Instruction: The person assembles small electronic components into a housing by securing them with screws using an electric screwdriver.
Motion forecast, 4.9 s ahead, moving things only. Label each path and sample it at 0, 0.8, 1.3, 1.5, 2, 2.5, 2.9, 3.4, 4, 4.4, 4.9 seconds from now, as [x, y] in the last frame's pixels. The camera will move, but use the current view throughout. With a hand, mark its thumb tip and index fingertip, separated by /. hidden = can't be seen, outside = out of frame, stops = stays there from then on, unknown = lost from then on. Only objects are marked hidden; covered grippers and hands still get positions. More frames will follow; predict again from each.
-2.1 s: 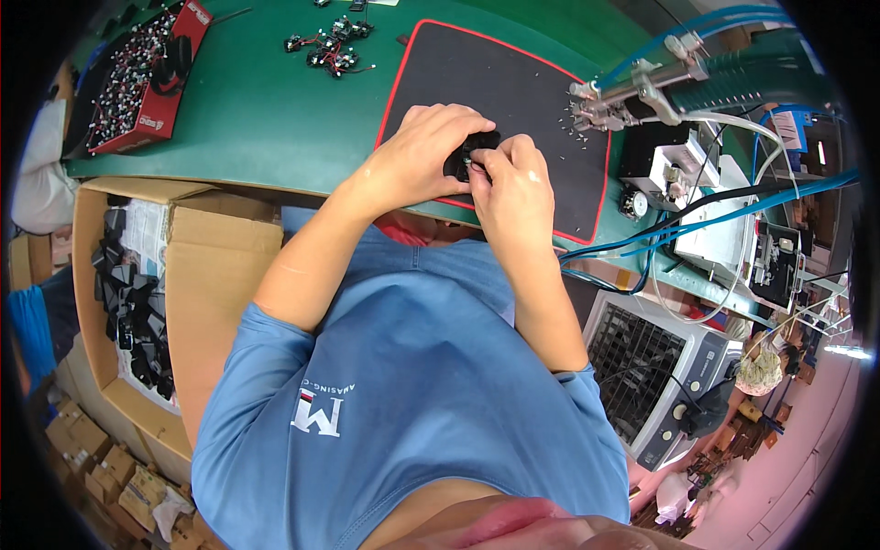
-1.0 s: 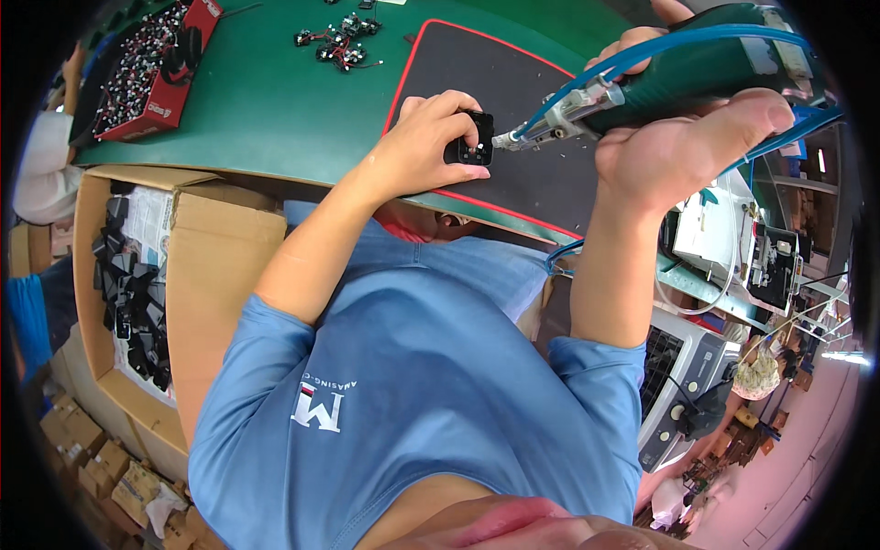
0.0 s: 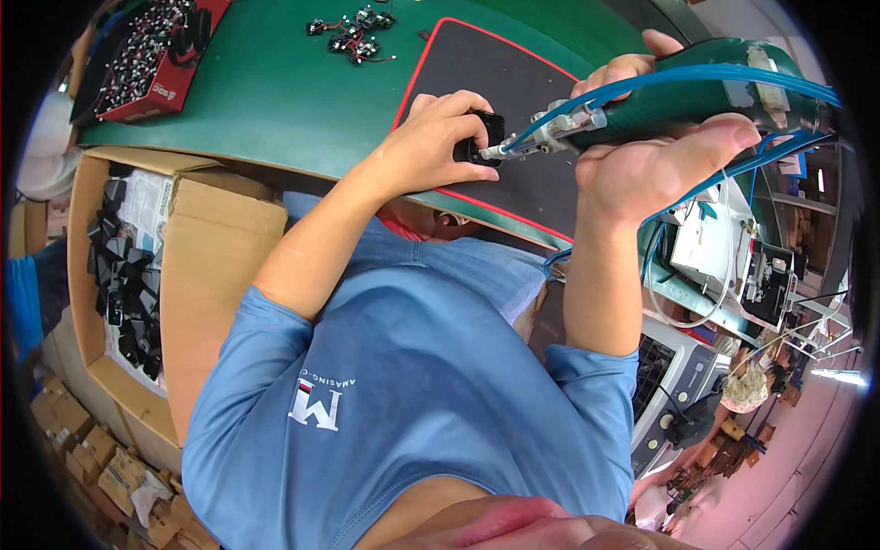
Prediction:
green electric screwdriver: [667, 99] [679, 91] [664, 93] [670, 93] [662, 94] [660, 72] [646, 68] [647, 77] [762, 119] [770, 73] [770, 73]
black plastic housing: [480, 139] [479, 138] [479, 139] [479, 138] [481, 136] [478, 144] [478, 143] [478, 144] [505, 34] outside outside
left hand: [487, 177]/[475, 145] [487, 176]/[475, 146] [487, 178]/[475, 146] [487, 178]/[475, 146] [488, 174]/[475, 145] [485, 183]/[490, 120] [486, 182]/[492, 118] [485, 187]/[492, 117] [497, 65]/[516, 8] outside [201, 87]/[234, 39]
right hand: [758, 162]/[644, 34] [793, 162]/[663, 16] [757, 155]/[640, 28] [761, 159]/[646, 27] [753, 159]/[640, 33] [789, 122]/outside [739, 123]/[610, 10] [732, 140]/[618, 22] [764, 123]/[762, 98] [702, 171]/[754, 161] [387, 83]/[386, 58]

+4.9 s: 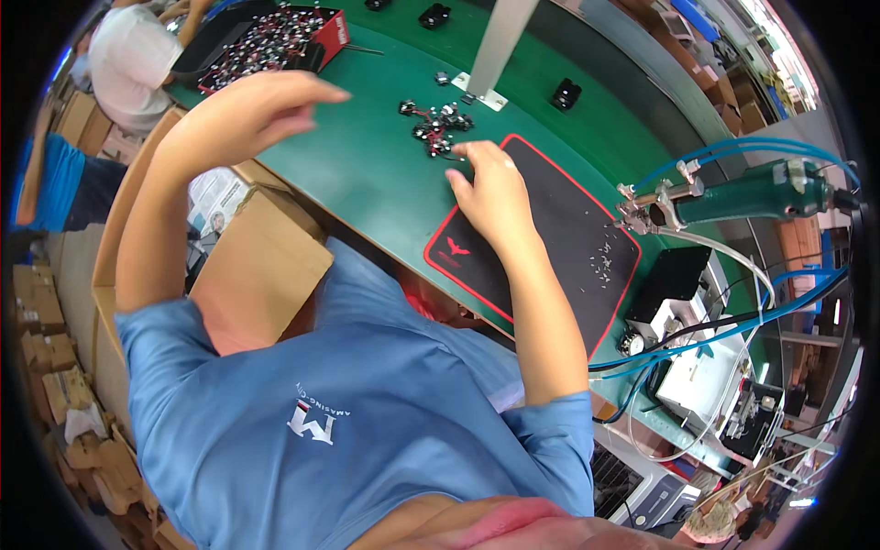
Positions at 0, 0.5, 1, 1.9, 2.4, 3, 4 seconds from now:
black plastic housing: hidden hidden [192, 151] [332, 220] [505, 252] [497, 247] [502, 261]
small wired circuit board: hidden hidden [471, 129] [514, 251] [530, 308] [530, 307] [503, 268]
left hand: [302, 122]/[341, 94] [194, 215]/[193, 196] [200, 145]/[178, 153] [312, 239]/[343, 203] [475, 258]/[510, 266] [490, 282]/[496, 258] [495, 288]/[536, 244]
right hand: [449, 177]/[455, 155] [432, 127]/[439, 111] [434, 115]/[438, 105] [525, 295]/[532, 289] [524, 316]/[534, 304] [528, 315]/[537, 296] [508, 279]/[516, 272]

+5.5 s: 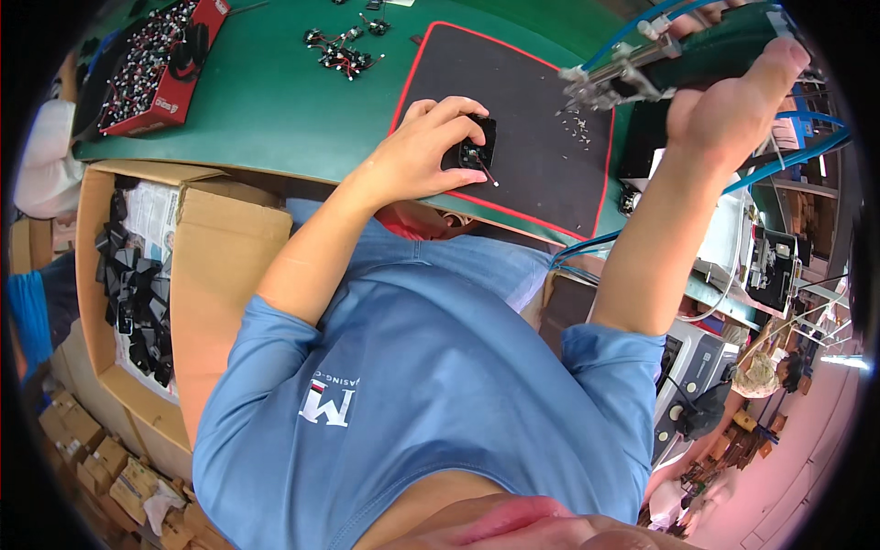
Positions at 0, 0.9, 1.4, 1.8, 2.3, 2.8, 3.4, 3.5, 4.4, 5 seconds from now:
green electric screwdriver: [715, 52] [653, 95] [647, 96] [657, 70] [633, 75] [629, 75] [762, 100] [778, 114] [756, 57] [756, 57]
black plastic housing: [472, 144] [470, 144] [469, 143] [467, 151] [469, 154] [468, 155] [464, 110] [467, 87] outside outside
left hand: [473, 177]/[478, 141] [479, 185]/[468, 153] [477, 183]/[468, 152] [476, 187]/[481, 134] [478, 190]/[484, 135] [479, 189]/[484, 135] [465, 122]/[472, 79] [456, 74]/[478, 63] [453, 11]/outside [141, 285]/[129, 263]

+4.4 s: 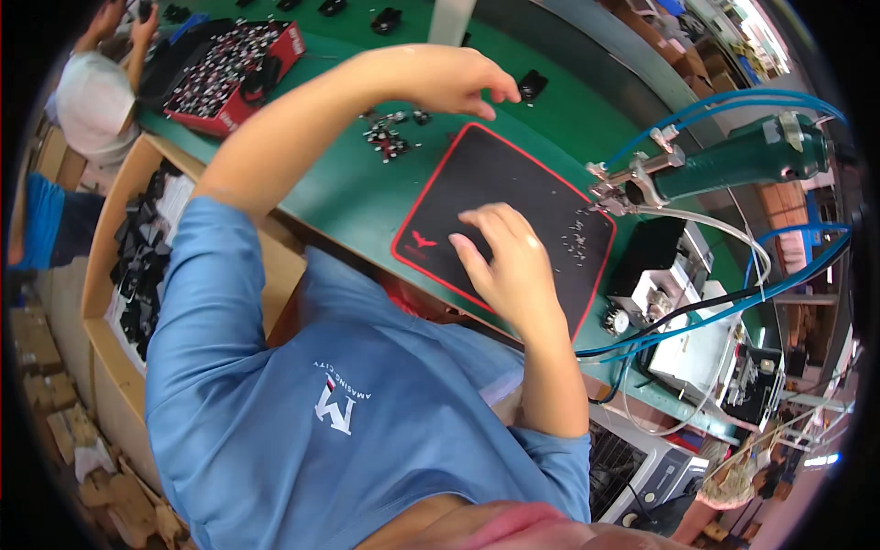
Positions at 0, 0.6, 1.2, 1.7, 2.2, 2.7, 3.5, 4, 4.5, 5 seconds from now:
green electric screwdriver: [722, 162] [722, 162] [722, 162] [722, 162] [722, 162] [722, 162] [722, 162] [722, 162] [692, 192] [642, 220]
black plastic housing: hidden hidden hidden [146, 183] [373, 187] [469, 191] [488, 242] stops
small wired circuit board: hidden [408, 114] [452, 164] [482, 271] [480, 275] [507, 313] [488, 255] [483, 250] [480, 246] [481, 254]
left hand: [485, 115]/[505, 101] [152, 267]/[148, 242] [172, 191]/[154, 177] [146, 180]/[131, 166] [348, 190]/[372, 146] [475, 186]/[483, 176] [484, 275]/[509, 214] [478, 269]/[509, 219] [479, 268]/[488, 231] [480, 276]/[492, 243]
right hand: [460, 244]/[467, 222] [412, 117]/[403, 107] [458, 167]/[451, 152] [469, 275]/[481, 261] [476, 275]/[483, 262] [504, 307]/[508, 300] [490, 268]/[497, 260] [485, 267]/[494, 248] [792, 247]/[725, 127] [694, 280]/[612, 160]

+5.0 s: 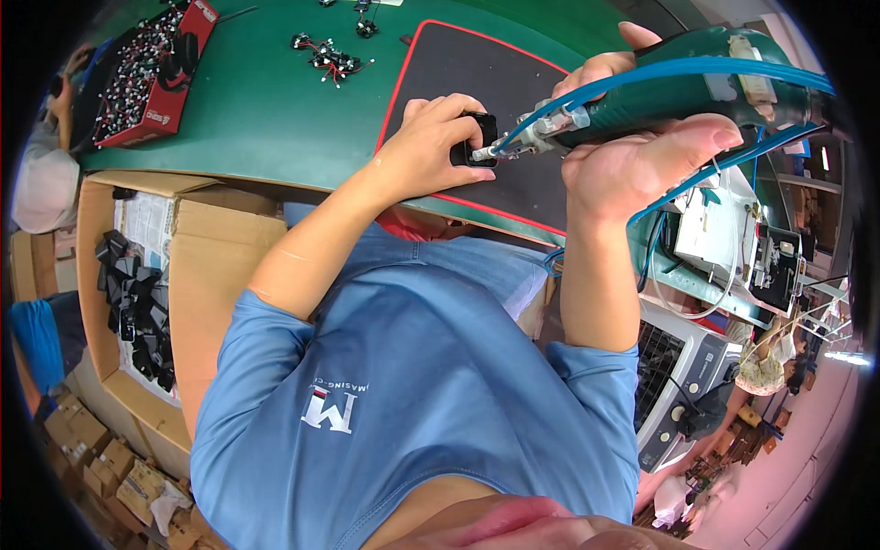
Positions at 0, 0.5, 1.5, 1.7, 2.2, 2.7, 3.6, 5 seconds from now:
green electric screwdriver: [660, 91] [657, 90] [644, 77] [639, 72] [771, 120] [770, 118] [730, 20] [730, 20]
black plastic housing: [474, 140] [474, 138] [475, 149] [474, 149] [487, 86] outside outside outside
small wired circuit board: [476, 155] [476, 155] [480, 161] [479, 161] [481, 97] hidden hidden hidden
left hand: [480, 178]/[486, 141] [481, 176]/[485, 142] [485, 185]/[490, 129] [484, 185]/[488, 125] [479, 119]/[503, 61] outside [123, 296]/[109, 277] [272, 275]/[217, 205]
right hand: [740, 158]/[612, 27] [737, 162]/[610, 35] [726, 145]/[594, 20] [721, 137]/[600, 23] unknown

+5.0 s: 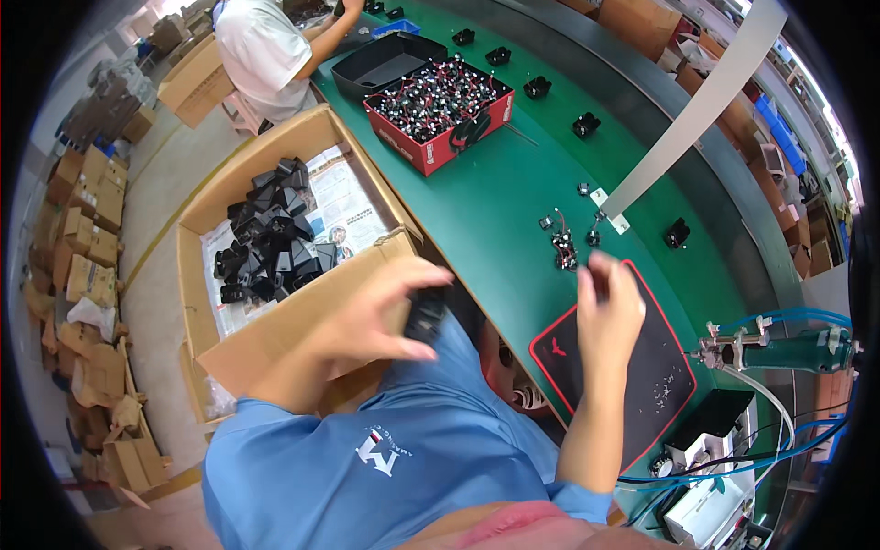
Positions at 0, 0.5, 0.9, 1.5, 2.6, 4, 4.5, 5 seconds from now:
green electric screwdriver: [787, 352] [787, 352] [787, 352] [787, 352] [761, 396] [715, 395] [716, 395] [736, 404]
black plastic housing: [425, 313] [601, 363] [597, 364] stops
small wired circuit board: [586, 264] [594, 429] [596, 423] [594, 375] [591, 373] stops
left hand: [426, 344]/[440, 269] [590, 389]/[630, 348] [581, 391]/[624, 352] [577, 386]/[624, 358] [580, 391]/[607, 363] [580, 397]/[588, 368] [580, 395]/[588, 367] [577, 394]/[601, 364]
right hand: [587, 268]/[596, 258] [590, 433]/[602, 419] [594, 431]/[600, 420] [592, 385]/[602, 380] [800, 415]/[787, 358] [764, 442]/[746, 350] [766, 447]/[747, 353] [802, 467]/[784, 345]

